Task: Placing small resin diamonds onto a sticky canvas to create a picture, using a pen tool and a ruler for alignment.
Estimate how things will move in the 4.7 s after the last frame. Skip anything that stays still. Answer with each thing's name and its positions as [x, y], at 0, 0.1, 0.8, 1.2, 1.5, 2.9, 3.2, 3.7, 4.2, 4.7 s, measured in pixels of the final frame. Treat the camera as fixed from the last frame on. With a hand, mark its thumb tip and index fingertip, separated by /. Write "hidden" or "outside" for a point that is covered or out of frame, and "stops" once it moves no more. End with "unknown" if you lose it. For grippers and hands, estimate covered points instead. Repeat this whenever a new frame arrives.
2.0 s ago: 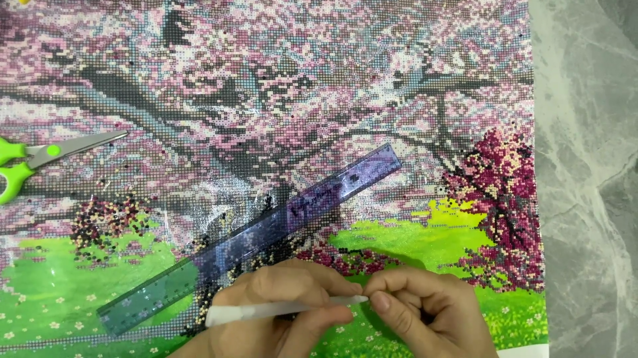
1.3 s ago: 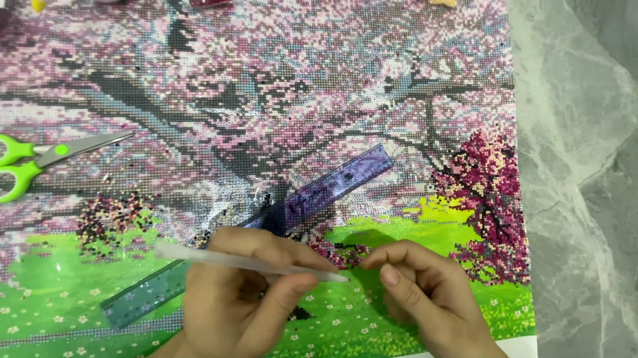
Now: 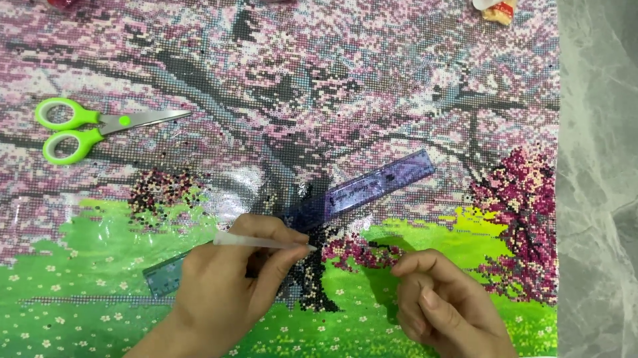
white translucent diamond painting pen: [265, 243] [266, 243] [279, 261] [277, 276] [280, 274] [281, 336] [290, 331] [299, 324] [289, 321] [290, 328]
left hand: [298, 253]/[290, 244] [300, 253]/[290, 243] [311, 261]/[302, 243] [310, 267]/[301, 251] [314, 267]/[305, 253] [325, 335]/[322, 325] [335, 356]/[330, 340] [333, 356]/[325, 334] [326, 342]/[310, 327] [328, 353]/[312, 338]
right hand: [424, 294]/[393, 271] [422, 294]/[393, 269] [418, 298]/[388, 271] [417, 299]/[388, 272] [414, 301]/[386, 274] [387, 344]/[389, 295] outside/[377, 282] [372, 350]/[368, 338] outside/[365, 346] outside/[371, 338]

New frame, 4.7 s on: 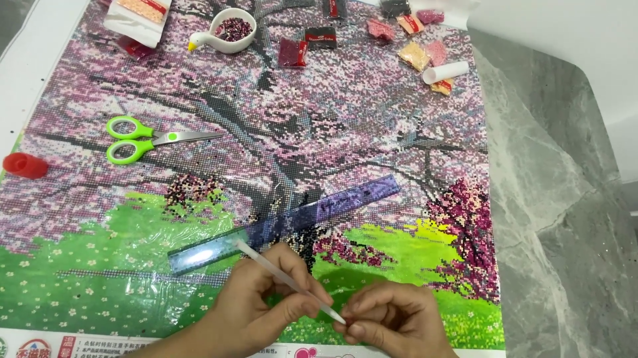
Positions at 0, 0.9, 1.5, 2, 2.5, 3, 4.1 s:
right hand: [349, 331]/[349, 311] [352, 332]/[352, 314] [351, 332]/[352, 316] [350, 330]/[353, 314] [349, 330]/[352, 314] [349, 328]/[351, 314] [362, 324]/[351, 318]

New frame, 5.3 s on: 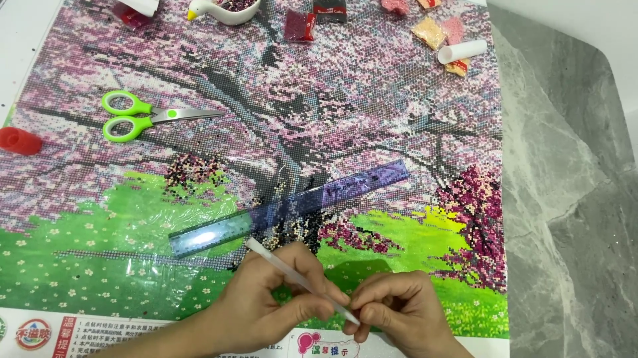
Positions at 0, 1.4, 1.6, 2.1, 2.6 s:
white translucent diamond painting pen: [303, 281] [298, 279] [306, 304] outside outside
left hand: [333, 305]/[321, 291] [330, 302]/[320, 289] [338, 330]/[332, 310] outside outside
right hand: [363, 312]/[353, 306] [361, 309]/[352, 302] [365, 308]/[355, 298] [359, 303]/[352, 293] [348, 301]/[342, 290]

